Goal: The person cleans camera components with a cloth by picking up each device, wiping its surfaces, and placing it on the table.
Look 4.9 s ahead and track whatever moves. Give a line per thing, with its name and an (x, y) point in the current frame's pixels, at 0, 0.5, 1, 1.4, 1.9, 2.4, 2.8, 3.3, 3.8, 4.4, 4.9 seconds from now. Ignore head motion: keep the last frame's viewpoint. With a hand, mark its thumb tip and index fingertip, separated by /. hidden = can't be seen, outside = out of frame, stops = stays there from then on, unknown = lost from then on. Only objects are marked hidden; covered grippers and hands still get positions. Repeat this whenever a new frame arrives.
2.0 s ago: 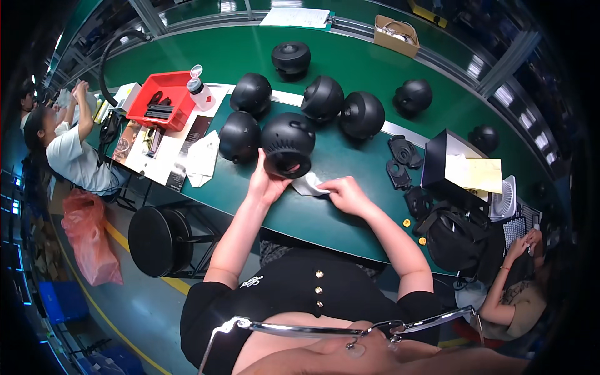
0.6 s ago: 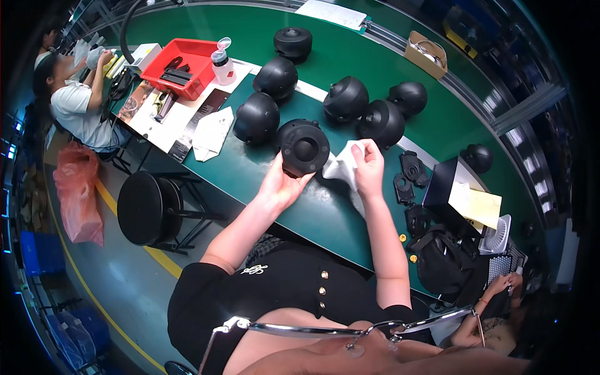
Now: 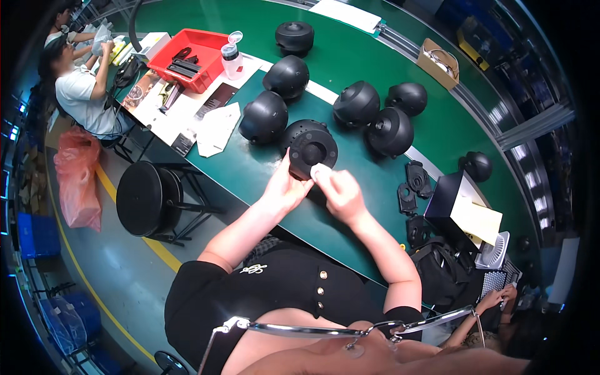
black spherical camera: (308, 148) (310, 147) (308, 151) (318, 156) (353, 182) (356, 197) (324, 190) (305, 183) (301, 169) (310, 168) (349, 171)
white cleaning cloth: (321, 173) (331, 161) (310, 144) (343, 145) (386, 182) (379, 182) (373, 182) (359, 182) (383, 193) (383, 197) (373, 198)
left hand: (290, 148)/(307, 144) (292, 145)/(310, 142) (297, 151)/(312, 148) (299, 153)/(313, 153) (333, 200)/(307, 156) (323, 211)/(326, 196) (295, 207)/(291, 188) (305, 215)/(276, 163) (303, 208)/(267, 142) (313, 197)/(276, 142) (293, 146)/(333, 151)
right hand: (328, 181)/(320, 167) (337, 171)/(330, 157) (320, 160)/(316, 138) (352, 164)/(348, 141) (389, 185)/(396, 169) (369, 184)/(364, 178) (377, 183)/(373, 173) (364, 183)/(359, 175) (387, 193)/(386, 184) (387, 198)/(387, 189) (380, 197)/(388, 186)

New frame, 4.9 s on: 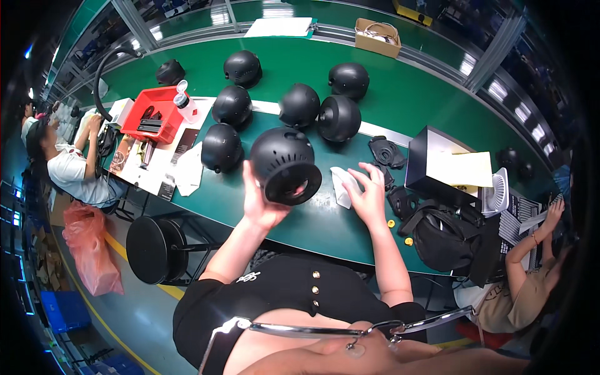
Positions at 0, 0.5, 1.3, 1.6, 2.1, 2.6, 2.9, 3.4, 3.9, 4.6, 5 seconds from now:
black spherical camera: (284, 165) (307, 183) (367, 56) (363, 70) (337, 63) stops
black spherical camera: (242, 68) (242, 68) (242, 68) (206, 65) (207, 59) (166, 110) (171, 141) (183, 153) stops
black spherical camera: (349, 81) (349, 81) (349, 81) (349, 81) (261, 51) (99, 9) (234, 64) (267, 153) (268, 176) (297, 160) (269, 156)
left hand: (245, 162)/(285, 156) (281, 160)/(316, 166) (245, 108)/(250, 97) (221, 71)/(204, 55) (215, 75)/(206, 47) (174, 131)/(153, 93) (178, 159)/(157, 124) (191, 162)/(171, 133) (278, 174)/(299, 186) (253, 162)/(273, 159) (240, 159)/(256, 153)
right hand: (350, 183)/(355, 170) (344, 169)/(329, 146) (389, 82)/(401, 58) (370, 83)/(381, 73) (306, 87)/(300, 53) (298, 72)/(315, 25) (309, 123)/(330, 63) (323, 180)/(330, 116) (305, 191)/(294, 147) (298, 171)/(312, 135) (348, 189)/(355, 177)

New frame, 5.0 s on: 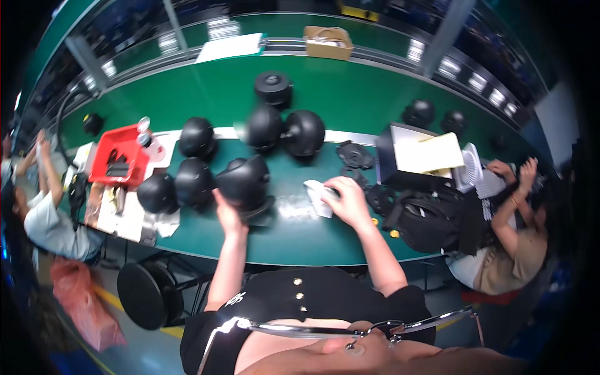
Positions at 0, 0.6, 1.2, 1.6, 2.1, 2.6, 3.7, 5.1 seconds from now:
black spherical camera: (244, 185) (241, 184) (247, 189) (265, 190) (261, 190) (260, 190) (281, 196) (287, 221)
white cleaning cloth: (319, 197) (316, 201) (318, 194) (294, 199) (306, 215) (321, 180) stops
left hand: (213, 191)/(228, 182) (211, 191)/(231, 182) (218, 195)/(238, 185) (231, 199)/(247, 191) (230, 200)/(241, 188) (234, 198)/(246, 188) (297, 220)/(261, 179) (297, 238)/(282, 189)
right hand: (325, 199)/(329, 186) (313, 182)/(320, 173) (318, 201)/(318, 189) (300, 188)/(301, 182) (299, 196)/(299, 195) (307, 187)/(308, 179) (314, 175)/(286, 180) (319, 202)/(296, 190)

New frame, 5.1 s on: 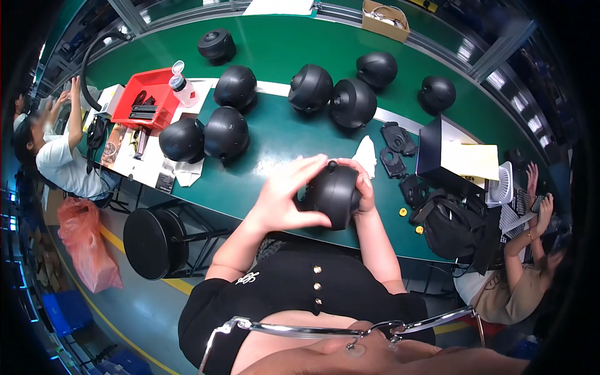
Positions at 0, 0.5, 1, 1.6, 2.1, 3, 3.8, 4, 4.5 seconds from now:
black spherical camera: (331, 195) (328, 195) (329, 191) (322, 183) (301, 169) stops
black spherical camera: (377, 69) (377, 69) (377, 69) (377, 69) (377, 69) (377, 69) (377, 69) (377, 69) (280, 45)
white cleaning cloth: (366, 156) (366, 156) (366, 156) (366, 156) (359, 162) (320, 171) (349, 162) (354, 168) (343, 177)
left hand: (332, 214)/(327, 158) (330, 200)/(335, 164) (314, 170)/(325, 152) (296, 172)/(305, 170) (285, 162)/(292, 159) (287, 163)/(287, 157) (276, 153)/(278, 146) (274, 156)/(272, 134) (273, 62)/(279, 24)
right hand: (360, 179)/(336, 161) (356, 170)/(330, 162) (356, 167)/(332, 160) (363, 170)/(327, 168) (366, 167)/(374, 155) (323, 180)/(327, 169) (353, 173)/(347, 161) (357, 175)/(354, 169) (340, 180)/(340, 174)

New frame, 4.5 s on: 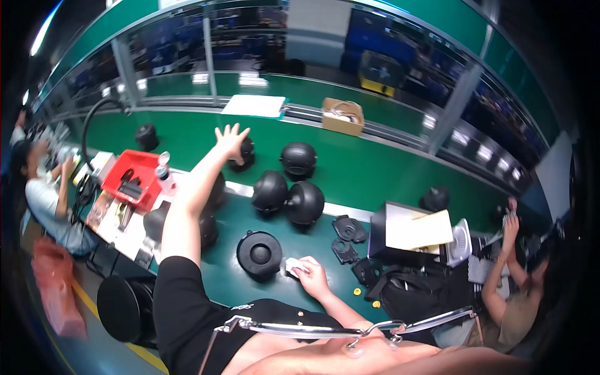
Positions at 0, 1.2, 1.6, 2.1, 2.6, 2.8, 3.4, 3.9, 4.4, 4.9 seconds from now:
black spherical camera: (241, 152) (318, 246) (311, 243) stops
black spherical camera: (298, 159) (298, 159) (264, 153) (238, 171) (234, 186) (237, 183) (234, 184) (234, 180) (234, 194) (234, 194)
white cleaning cloth: (295, 266) (282, 277) (279, 276) (281, 277) (281, 276) (282, 275) (283, 276) (281, 275) (287, 280) (355, 255)
left hand: (237, 166)/(243, 129) (326, 258)/(328, 216) (275, 156)/(261, 127) (228, 181)/(248, 158) (243, 179)/(253, 151) (249, 179)/(252, 150) (231, 220)/(224, 212) (226, 192)/(242, 158) (239, 214)/(249, 177) (239, 272)/(227, 254)
right hand: (295, 269)/(294, 264) (288, 281)/(281, 273) (280, 280)/(277, 274) (281, 279)/(280, 273) (283, 279)/(280, 273) (284, 279)/(282, 273) (284, 278)/(283, 273) (280, 279)/(279, 272) (286, 286)/(284, 280) (352, 260)/(351, 254)

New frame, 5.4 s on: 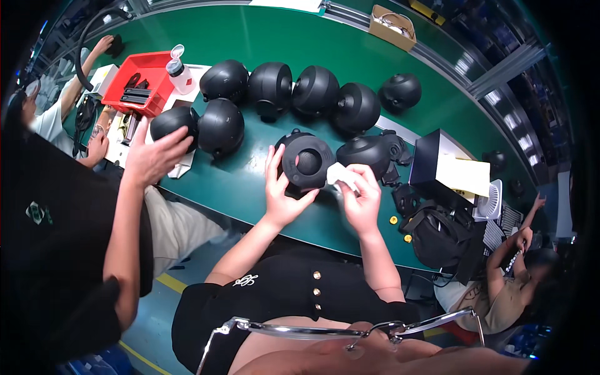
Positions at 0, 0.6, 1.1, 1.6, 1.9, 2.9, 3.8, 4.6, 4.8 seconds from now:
black spherical camera: (304, 161) (307, 170) (299, 168) stops
white cleaning cloth: (340, 175) (292, 195) (292, 192) (314, 189) (317, 192) (329, 174) (274, 188) (331, 166) (328, 176)
left hand: (315, 191)/(302, 162) (302, 207)/(306, 178) (301, 206)/(296, 172) (302, 208)/(295, 175) (297, 210)/(293, 176) stops
right hand: (340, 184)/(340, 173) (300, 212)/(293, 190) (306, 206)/(302, 194) (326, 201)/(318, 181) (324, 204)/(316, 179) (338, 180)/(329, 162) (287, 194)/(280, 177) (334, 177)/(324, 160) (329, 188)/(325, 172)

